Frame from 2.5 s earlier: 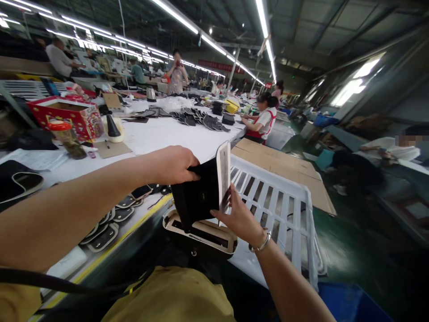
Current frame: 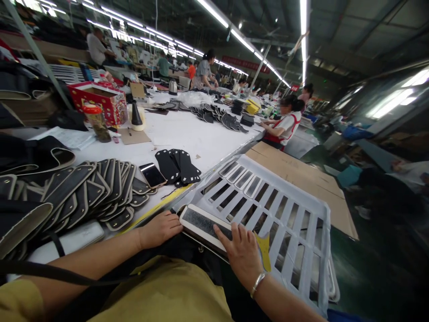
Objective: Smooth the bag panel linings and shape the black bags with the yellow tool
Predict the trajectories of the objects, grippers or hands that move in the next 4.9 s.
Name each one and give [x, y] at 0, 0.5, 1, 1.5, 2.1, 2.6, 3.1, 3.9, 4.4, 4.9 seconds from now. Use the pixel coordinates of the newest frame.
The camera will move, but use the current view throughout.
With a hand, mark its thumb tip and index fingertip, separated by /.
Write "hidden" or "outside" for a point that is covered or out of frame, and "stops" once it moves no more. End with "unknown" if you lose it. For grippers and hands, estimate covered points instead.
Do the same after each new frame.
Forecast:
black lining insert with white and grey panel: [210, 230] [208, 228] [206, 225] [202, 225] [207, 226] [207, 227] [205, 225] [206, 225] stops
black bag with beige interior: [202, 248] [200, 244] [199, 242] [198, 241] [201, 245] [201, 245] [198, 241] stops
left hand: [179, 229]/[182, 230] [178, 228]/[183, 230] [178, 227]/[182, 228] [180, 223]/[183, 226] [182, 227]/[183, 228] [184, 228]/[188, 227] [182, 209]/[181, 205] [189, 203]/[181, 214] [183, 210]/[176, 218] [187, 209]/[182, 216]
right hand: [234, 241]/[216, 225] [225, 253]/[215, 229] [221, 246]/[211, 223] [219, 236]/[209, 224] [222, 241]/[213, 226] [219, 245]/[211, 224] [214, 244]/[211, 225] [217, 241]/[211, 225] [219, 238]/[212, 225] [220, 234]/[212, 226]

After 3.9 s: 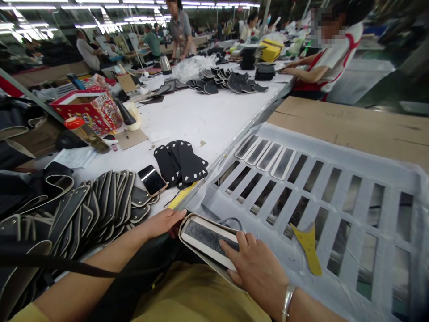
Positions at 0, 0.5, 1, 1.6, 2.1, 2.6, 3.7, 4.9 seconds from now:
black lining insert with white and grey panel: [214, 243] [216, 243] [218, 243] [219, 243] [218, 243] [217, 242] [224, 249] [223, 253]
black bag with beige interior: [206, 262] [207, 262] [209, 262] [211, 261] [210, 261] [208, 262] [222, 272] [222, 278]
left hand: [189, 215]/[183, 230] [184, 224]/[178, 235] [186, 225]/[182, 234] [189, 224]/[182, 235] [187, 219]/[180, 229] [193, 222]/[183, 225] [214, 275]/[214, 262] [209, 275]/[222, 257]
right hand: [232, 266]/[222, 241] [235, 262]/[223, 242] [235, 257]/[224, 243] [235, 255]/[225, 242] [234, 257]/[225, 242] [234, 262]/[224, 242] [231, 267]/[226, 247] [267, 265]/[264, 261]

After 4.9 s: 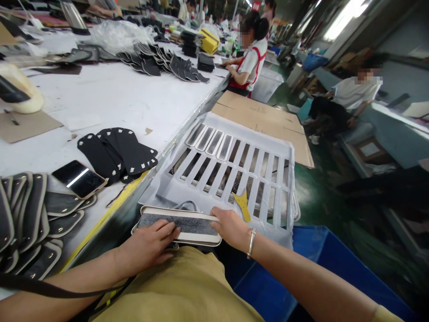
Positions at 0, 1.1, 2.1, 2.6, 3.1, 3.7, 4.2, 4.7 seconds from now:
black bag with beige interior: [180, 246] [192, 245] [203, 246] [202, 245] [200, 244] [201, 241] [201, 242] [202, 245]
left hand: [168, 249]/[179, 230] [197, 265]/[206, 231] [200, 258]/[213, 229] [199, 244]/[213, 228] [200, 239]/[213, 230] [199, 237]/[211, 229] [198, 263]/[213, 227] [197, 256]/[214, 237]
right hand: [213, 222]/[211, 220] [227, 230]/[213, 233] [221, 219]/[229, 225] [222, 219]/[230, 225] [217, 217]/[225, 230] [216, 235]/[227, 249] [219, 238]/[223, 247] [220, 240]/[226, 249]

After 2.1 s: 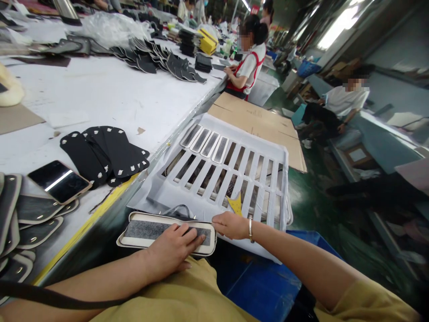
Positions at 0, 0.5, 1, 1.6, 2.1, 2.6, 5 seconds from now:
left hand: [191, 268]/[205, 236] [189, 253]/[204, 236] [191, 248]/[205, 238] [189, 246]/[203, 236] [187, 275]/[205, 235] [187, 266]/[206, 245] [196, 257]/[202, 245]
right hand: [214, 226]/[221, 232] [215, 226]/[222, 232] [209, 224]/[217, 238] [207, 244]/[218, 258] [211, 246]/[215, 256] [212, 248]/[218, 258] unknown

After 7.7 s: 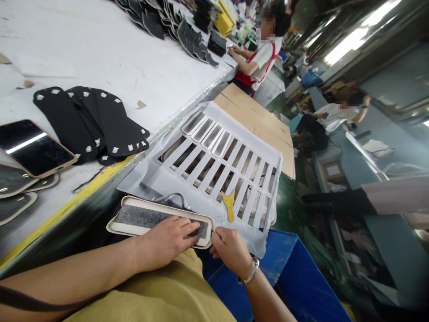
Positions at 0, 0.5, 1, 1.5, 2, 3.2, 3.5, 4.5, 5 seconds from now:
black bag with beige interior: [196, 248] [196, 248] [195, 247] [195, 248] [195, 248] [195, 248] [195, 247] [160, 246] [161, 249]
left hand: [190, 245]/[199, 240] [190, 247]/[199, 239] [189, 247]/[198, 239] [189, 257]/[199, 240] [190, 259]/[199, 241] [188, 261]/[198, 239] [189, 262]/[199, 240] [126, 209]/[115, 207] [156, 208]/[161, 193]
right hand: [214, 235]/[213, 246] [214, 236]/[215, 244] [211, 231]/[213, 244] [215, 230]/[213, 240] [210, 233]/[216, 243] [205, 228]/[213, 239] [204, 228]/[214, 240] [205, 229]/[209, 240] [209, 231]/[213, 216]

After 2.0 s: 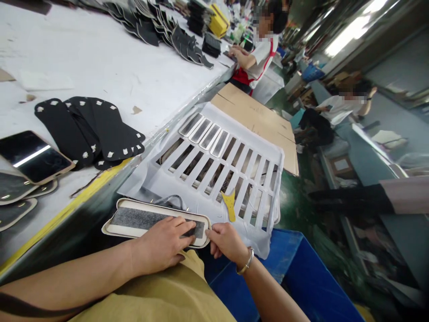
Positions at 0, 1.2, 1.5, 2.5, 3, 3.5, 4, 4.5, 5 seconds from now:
black lining insert with white and grey panel: [158, 224] [156, 223] [157, 222] [161, 227] [162, 226] [167, 232] [171, 240] [172, 228] [163, 229]
black bag with beige interior: [190, 248] [190, 247] [190, 246] [154, 246] [155, 249] [157, 254] [159, 255] [158, 249] [156, 248]
left hand: [184, 259]/[194, 240] [183, 261]/[193, 239] [183, 262]/[194, 240] [120, 211]/[110, 209] [148, 209]/[154, 194] [190, 220]/[193, 227] [186, 229]/[190, 229] [179, 221]/[187, 220] [165, 213]/[175, 216]
right hand: [206, 232]/[211, 242] [200, 227]/[208, 239] [199, 227]/[209, 239] [200, 229]/[204, 240] [204, 231]/[208, 216] [205, 220]/[201, 224] [202, 237]/[201, 231] [197, 216]/[194, 216] [187, 218]/[180, 211]

